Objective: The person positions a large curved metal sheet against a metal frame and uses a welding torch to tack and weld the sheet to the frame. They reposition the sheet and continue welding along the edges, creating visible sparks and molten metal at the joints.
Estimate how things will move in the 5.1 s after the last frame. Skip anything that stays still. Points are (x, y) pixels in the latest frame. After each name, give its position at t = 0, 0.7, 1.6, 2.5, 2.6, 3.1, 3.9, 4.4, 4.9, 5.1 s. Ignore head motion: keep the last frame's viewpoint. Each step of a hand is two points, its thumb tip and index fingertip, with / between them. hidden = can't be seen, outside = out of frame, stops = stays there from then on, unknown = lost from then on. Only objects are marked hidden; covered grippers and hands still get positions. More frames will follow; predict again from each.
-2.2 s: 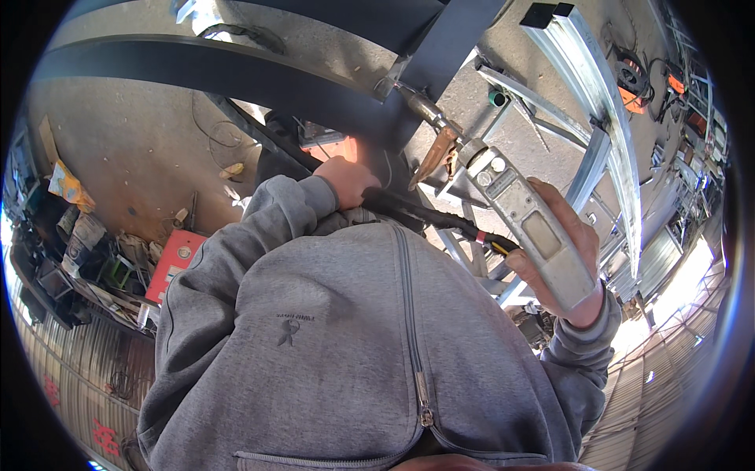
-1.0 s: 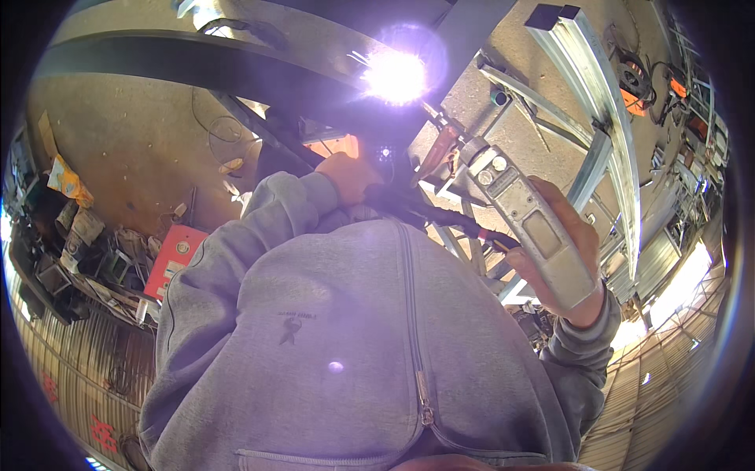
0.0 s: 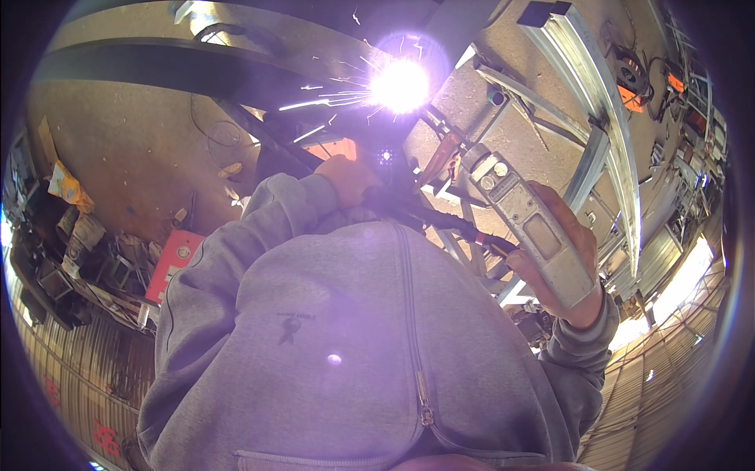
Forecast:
silver handheld welding gun: (519, 214) (523, 218) (533, 228) (513, 241) (516, 240) (521, 227) (519, 230) (522, 231) (538, 238) (535, 232)
right hand: (505, 258)/(527, 186) (510, 261)/(531, 191) (518, 277)/(541, 208) (504, 283)/(523, 212) (504, 279)/(526, 208) (507, 270)/(528, 206) (505, 274)/(529, 198) (508, 270)/(530, 202) (520, 283)/(547, 211) (516, 278)/(539, 214)

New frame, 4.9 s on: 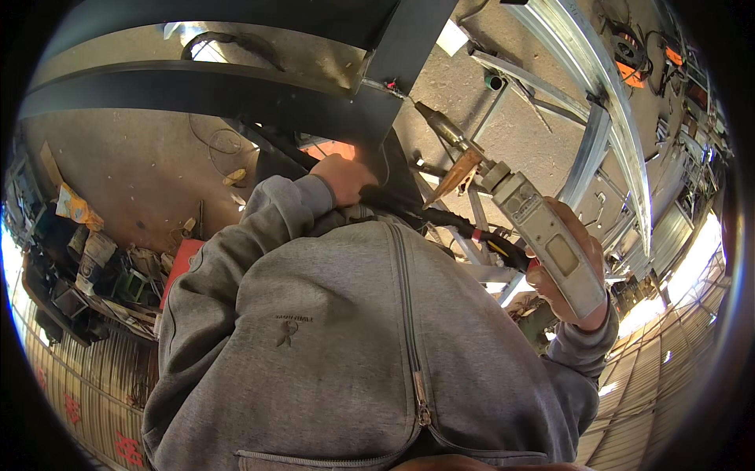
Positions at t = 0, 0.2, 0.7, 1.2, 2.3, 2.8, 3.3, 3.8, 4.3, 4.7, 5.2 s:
silver handheld welding gun: (537, 225) (533, 219) (507, 210) (504, 210) (505, 210) (510, 213) (516, 217) (539, 219) (540, 185) (549, 171) (553, 163)
right hand: (519, 273)/(544, 196) (515, 269)/(535, 199) (492, 260)/(512, 180) (490, 257)/(507, 183) (494, 260)/(511, 174) (497, 264)/(516, 179) (506, 266)/(524, 189) (522, 265)/(537, 197) (528, 239)/(541, 154) (544, 228)/(544, 151) (549, 223)/(549, 130)

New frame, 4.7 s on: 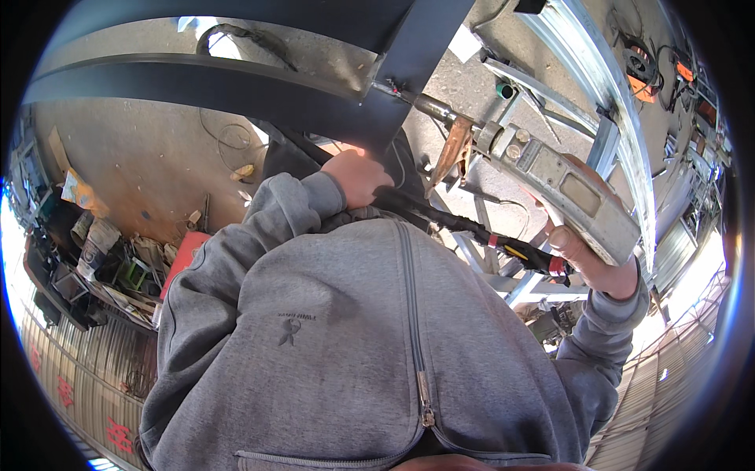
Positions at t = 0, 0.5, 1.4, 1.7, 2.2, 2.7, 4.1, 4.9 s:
silver handheld welding gun: (556, 181) (560, 174) (562, 165) (564, 169) (567, 173) (570, 181) (564, 162) (568, 168)
thick black welding cable: (406, 201) (411, 200) (418, 203) (419, 202) (421, 203) (451, 217) (416, 203) (420, 202)
left hand: (374, 195)/(385, 187) (376, 195)/(391, 184) (388, 195)/(401, 183) stops
right hand: (548, 239)/(552, 162) (554, 234)/(557, 141) (560, 229)/(559, 137) (560, 232)/(563, 141) (564, 234)/(565, 146) (572, 241)/(570, 167) (558, 227)/(559, 143) (564, 233)/(566, 142)

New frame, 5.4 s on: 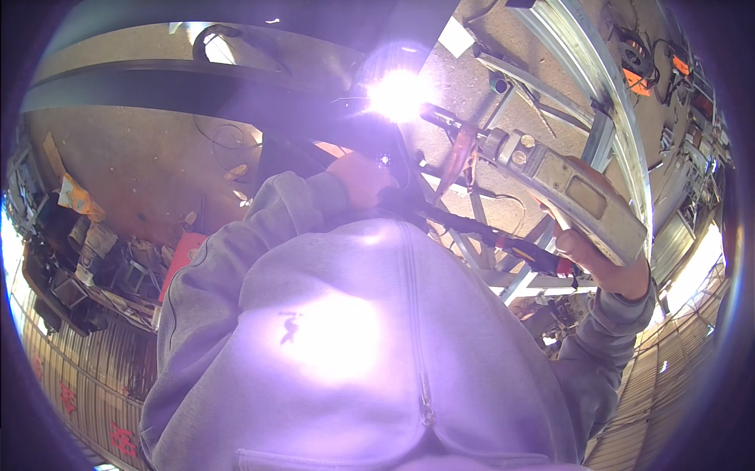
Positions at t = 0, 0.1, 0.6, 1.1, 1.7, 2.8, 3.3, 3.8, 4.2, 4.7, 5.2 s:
silver handheld welding gun: (563, 185) (571, 191) (578, 205) (607, 212) hidden (392, 431) (183, 413) hidden hidden hidden hidden
thick black welding cable: (413, 206) (410, 206) (374, 191) (298, 158) (212, 135) hidden hidden hidden hidden hidden hidden
left hand: (377, 197)/(390, 189) (374, 196)/(387, 187) (337, 185)/(352, 174) (274, 153)/(280, 145) (197, 129)/(201, 122) (134, 143)/(135, 124) (99, 156)/(99, 142) (59, 147)/(61, 139) (62, 177)/(64, 170) unknown
right hand: (561, 244)/(564, 161) (565, 252)/(568, 174) (565, 257)/(565, 187) (593, 321)/(562, 207) unknown

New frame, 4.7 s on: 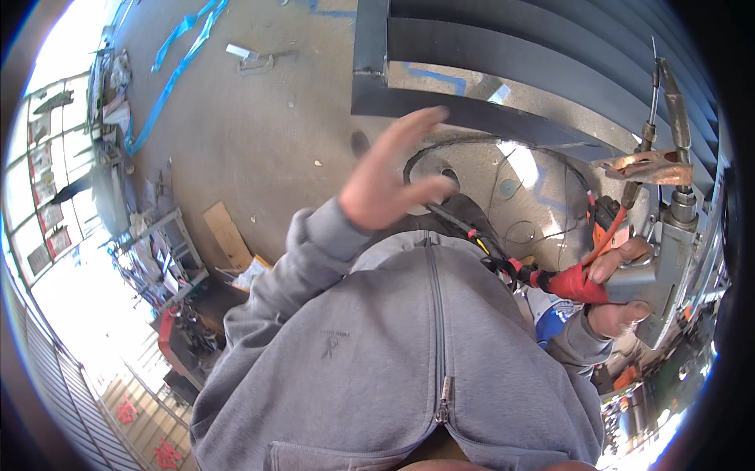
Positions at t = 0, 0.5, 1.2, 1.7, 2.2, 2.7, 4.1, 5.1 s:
silver handheld welding gun: (669, 271) (541, 296) (262, 175) (244, 126) (254, 107) (256, 116) (255, 110) (248, 110)
left hand: (437, 188)/(421, 114) (340, 265)/(433, 254) (187, 185)/(209, 206) (159, 111)/(171, 134) (160, 102)/(169, 124) (153, 106)/(162, 130) (152, 107)/(158, 131) (150, 111)/(155, 131)
right hand: (643, 313)/(628, 235) (476, 345)/(504, 251) (224, 157)/(260, 158) (224, 90)/(253, 110) (234, 69)/(258, 95) (237, 76)/(258, 101) (240, 72)/(253, 98) (233, 71)/(249, 99)

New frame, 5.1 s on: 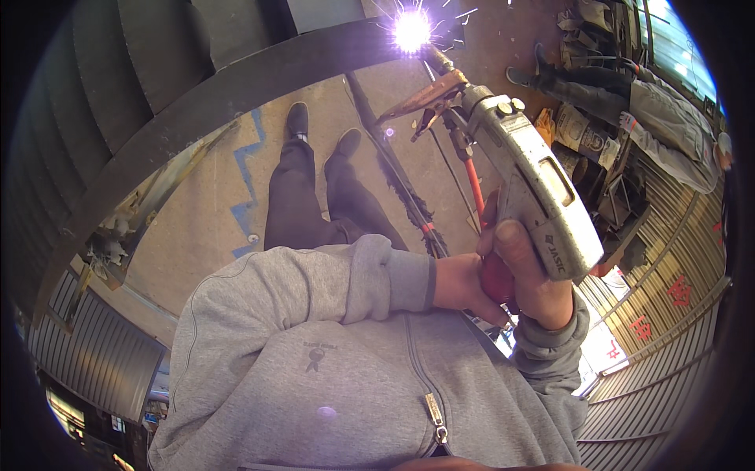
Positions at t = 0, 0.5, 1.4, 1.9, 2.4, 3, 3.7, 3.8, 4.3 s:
silver handheld welding gun: (537, 184) (534, 190) (539, 214) (544, 185) (542, 162) (538, 157) (534, 165) (535, 168) (543, 163)
left hand: (499, 327)/(510, 309) (497, 331)/(510, 313) (495, 335)/(508, 310) (501, 321)/(510, 302) (504, 313)/(515, 291) (502, 318)/(517, 293) (501, 325)/(515, 306) (501, 327)/(513, 309) (501, 320)/(512, 299)
right hand: (500, 228)/(494, 194) (496, 234)/(491, 201) (506, 259)/(503, 199) (516, 229)/(499, 182) (510, 206)/(494, 182) (503, 206)/(498, 170) (492, 215)/(492, 171) (496, 218)/(491, 185) (507, 208)/(497, 165)

